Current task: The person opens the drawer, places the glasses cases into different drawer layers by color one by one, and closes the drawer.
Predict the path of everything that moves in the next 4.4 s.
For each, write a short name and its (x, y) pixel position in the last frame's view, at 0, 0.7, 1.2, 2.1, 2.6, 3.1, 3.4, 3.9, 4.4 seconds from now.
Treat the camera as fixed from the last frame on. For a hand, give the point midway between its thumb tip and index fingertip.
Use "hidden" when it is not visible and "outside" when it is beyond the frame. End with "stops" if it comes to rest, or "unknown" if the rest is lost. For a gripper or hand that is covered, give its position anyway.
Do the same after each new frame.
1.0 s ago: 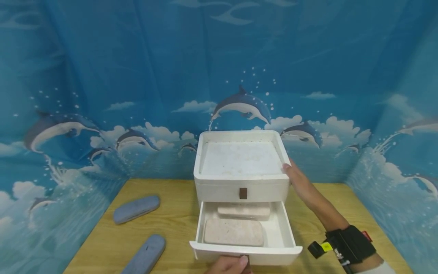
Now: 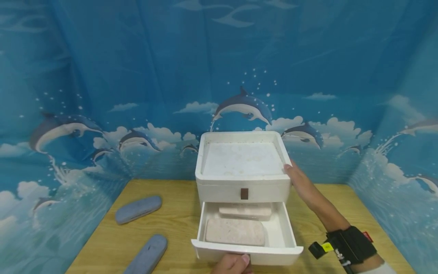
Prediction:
white plastic drawer with brown tab: (246, 248) (246, 239) (246, 228) (244, 211) (243, 206) stops
left hand: (244, 270) (250, 258) (249, 246) (247, 225) (246, 219) (245, 216) (246, 217) (244, 225) (238, 230)

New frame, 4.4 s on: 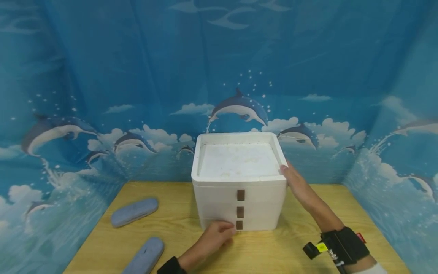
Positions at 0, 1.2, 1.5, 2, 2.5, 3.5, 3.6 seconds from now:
white plastic drawer with brown tab: (241, 225) (245, 224) (245, 225) (244, 225) (241, 228) (241, 239) (241, 240)
left hand: (235, 231) (244, 229) (243, 230) (243, 233) (243, 240) (245, 257) (245, 257)

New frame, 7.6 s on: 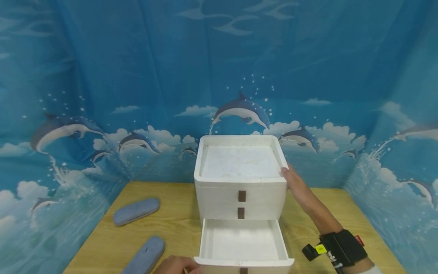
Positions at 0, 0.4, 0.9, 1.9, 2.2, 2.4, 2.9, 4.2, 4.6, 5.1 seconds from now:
blue glasses case: (145, 258) (147, 257) (149, 256) (146, 254) (152, 246) (159, 239) (188, 233) (246, 230) (251, 231) (253, 235)

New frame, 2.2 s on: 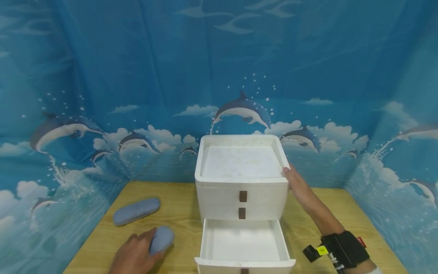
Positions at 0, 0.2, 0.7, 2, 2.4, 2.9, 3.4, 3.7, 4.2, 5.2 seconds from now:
blue glasses case: (152, 247) (160, 240) (189, 233) (248, 231) (252, 231) (254, 236) (256, 233) (257, 229) (246, 228) (242, 230)
left hand: (159, 243) (166, 236) (196, 230) (251, 234) (255, 237) (253, 242) (250, 240) (249, 236) (251, 232) (260, 247)

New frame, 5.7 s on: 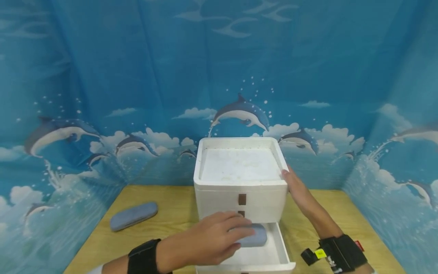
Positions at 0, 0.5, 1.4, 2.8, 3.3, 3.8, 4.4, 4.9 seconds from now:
blue glasses case: (133, 216) (133, 216) (133, 216) (138, 213) (142, 214) (152, 212) (173, 223) (201, 230)
left hand: (248, 240) (219, 221) (165, 195) (146, 211) (149, 212) (162, 209) (182, 217) (210, 227)

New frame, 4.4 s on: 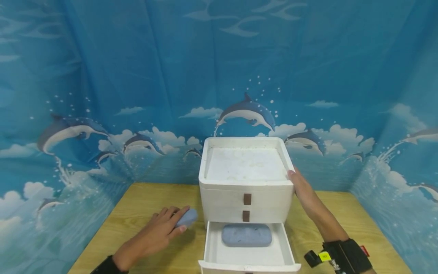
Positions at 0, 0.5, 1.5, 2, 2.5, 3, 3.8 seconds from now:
blue glasses case: (178, 221) (205, 229) (252, 240) (255, 247) (254, 253) (253, 253) (246, 252)
left hand: (187, 215) (214, 226) (259, 240) (262, 248) (253, 260) (254, 256) (259, 247)

